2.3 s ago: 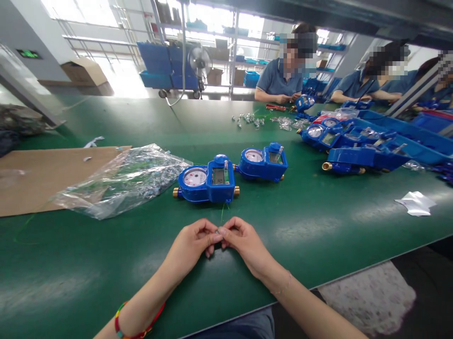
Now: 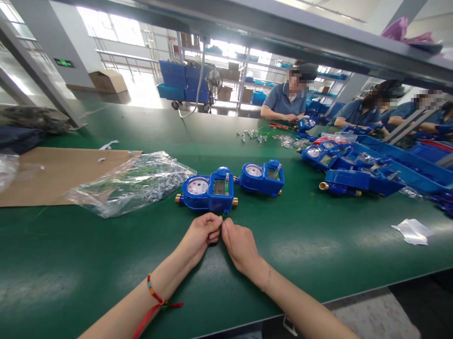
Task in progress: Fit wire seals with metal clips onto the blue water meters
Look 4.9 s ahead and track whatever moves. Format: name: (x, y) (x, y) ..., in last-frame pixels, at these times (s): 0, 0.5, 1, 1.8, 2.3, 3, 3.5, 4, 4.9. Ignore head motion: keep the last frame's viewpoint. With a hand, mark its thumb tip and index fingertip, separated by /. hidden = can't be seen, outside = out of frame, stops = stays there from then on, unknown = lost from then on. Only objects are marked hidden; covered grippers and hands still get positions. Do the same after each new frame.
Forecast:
blue water meter: (207, 192) (207, 192) (207, 192) (199, 213) (184, 206) stops
green wire seal with clip: (223, 219) (224, 219) (224, 218) (176, 245) hidden hidden hidden hidden hidden
green wire seal with clip: hidden hidden hidden hidden hidden (90, 229) (169, 254) (165, 226) (171, 229)
left hand: (224, 218)/(220, 225) (225, 217)/(220, 224) (225, 217)/(221, 218) (147, 159)/(146, 159) (143, 154)/(141, 154) (88, 236)/(90, 227) (163, 252)/(165, 254) (156, 225)/(161, 225) (156, 227)/(164, 227)
right hand: (223, 224)/(225, 233) (224, 221)/(227, 230) (232, 213)/(235, 222) (194, 217)/(212, 200) (171, 211)/(193, 219) (160, 260)/(151, 271) (188, 253)/(181, 262) (199, 241)/(191, 247) (195, 238)/(190, 242)

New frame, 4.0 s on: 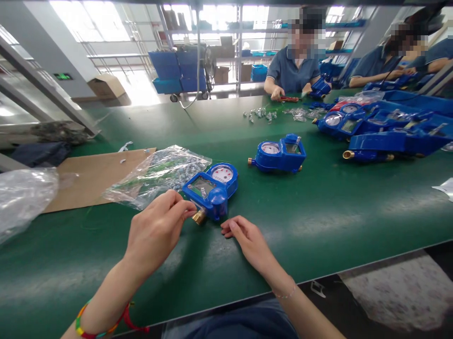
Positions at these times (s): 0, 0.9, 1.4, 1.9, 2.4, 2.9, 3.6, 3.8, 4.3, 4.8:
green wire seal with clip: (197, 210) (203, 212) (204, 212) (203, 224) (186, 246) (202, 254) (204, 254) (204, 255) (208, 252) (214, 246)
left hand: (190, 210)/(193, 209) (190, 211)/(197, 211) (189, 213)/(198, 212) (201, 229)/(203, 227) (190, 244)/(200, 238) (204, 254)/(208, 245) (205, 255)/(209, 245) (206, 256)/(210, 245) (212, 250)/(214, 245) (214, 244)/(213, 254)
right hand: (230, 221)/(223, 227) (226, 219)/(221, 223) (223, 221)/(222, 223) (243, 226)/(240, 224) (218, 247)/(220, 249) (219, 242)/(222, 242) (216, 245)/(219, 245) (215, 246)/(218, 246) (215, 237)/(213, 246) (203, 243)/(212, 244)

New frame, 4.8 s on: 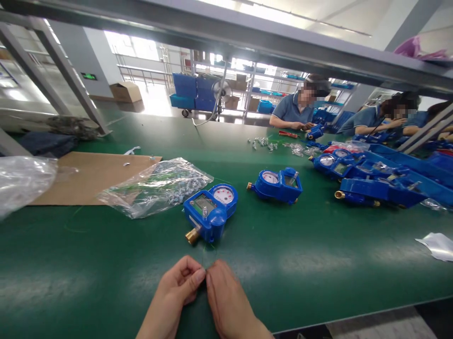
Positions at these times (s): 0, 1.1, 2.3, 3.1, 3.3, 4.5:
blue water meter: (277, 186) (277, 186) (277, 186) (277, 186) (277, 186) (264, 193)
green wire seal with clip: (206, 270) (208, 259) (209, 254) (208, 251) (208, 248) hidden
left hand: (207, 269)/(202, 281) (215, 257)/(210, 261) (212, 249)/(209, 255) (210, 244)/(208, 250) (211, 243)/(207, 250) unknown
right hand: (199, 266)/(205, 269) (215, 255)/(216, 275) (212, 253)/(212, 269) (212, 252)/(212, 258) (212, 255)/(211, 261) (268, 203)/(281, 174)

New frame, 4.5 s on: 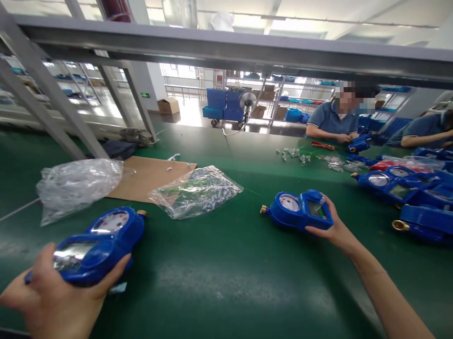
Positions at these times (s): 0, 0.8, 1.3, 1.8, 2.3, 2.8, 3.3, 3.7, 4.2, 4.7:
blue water meter: (300, 212) (254, 219) (250, 221) stops
green wire seal with clip: hidden hidden (215, 201) (255, 277) (258, 239) (267, 236) (271, 255) (238, 261) (251, 285) (253, 287)
right hand: (306, 224)/(321, 193) (270, 238)/(281, 202) (263, 252)/(258, 232) (259, 274)/(257, 298) (285, 266)/(279, 263) (282, 270)/(276, 267) (273, 255)/(280, 253) (285, 292)/(281, 290) (275, 277)/(273, 280) (273, 278)/(272, 279)

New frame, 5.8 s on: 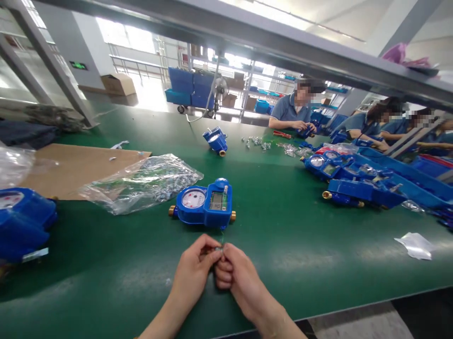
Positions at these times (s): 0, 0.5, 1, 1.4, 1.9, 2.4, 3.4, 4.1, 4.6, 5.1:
blue water meter: (204, 205) (204, 205) (204, 205) (204, 205) (204, 205) (204, 205) (207, 217) (204, 214) stops
green wire seal with clip: (220, 250) (219, 248) (218, 246) (216, 243) (218, 241) (221, 237) (173, 249) hidden hidden hidden
left hand: (222, 248)/(218, 251) (219, 241)/(213, 250) (220, 241)/(215, 248) (218, 237)/(213, 248) (220, 234)/(215, 244) (222, 232)/(218, 241) (189, 192)/(195, 185) (168, 162)/(166, 163) (165, 163)/(162, 162) unknown
right hand: (222, 247)/(224, 262) (220, 245)/(220, 262) (221, 244)/(220, 260) (217, 246)/(218, 260) (221, 240)/(222, 255) (222, 236)/(224, 250) (220, 223)/(225, 203) (201, 238)/(216, 204) (201, 239)/(218, 203) (219, 246)/(232, 218)

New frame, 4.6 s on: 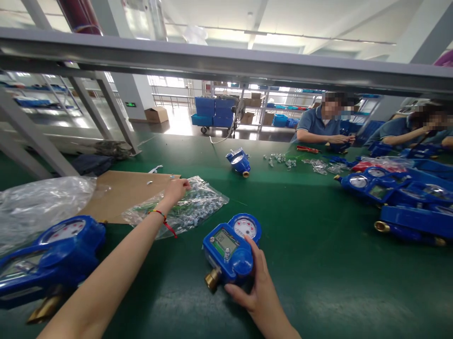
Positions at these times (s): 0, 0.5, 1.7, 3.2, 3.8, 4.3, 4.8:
green wire seal with clip: hidden hidden outside (185, 313) outside outside outside
right hand: (231, 284)/(248, 239) (254, 299)/(265, 259) outside outside (234, 337)/outside outside outside

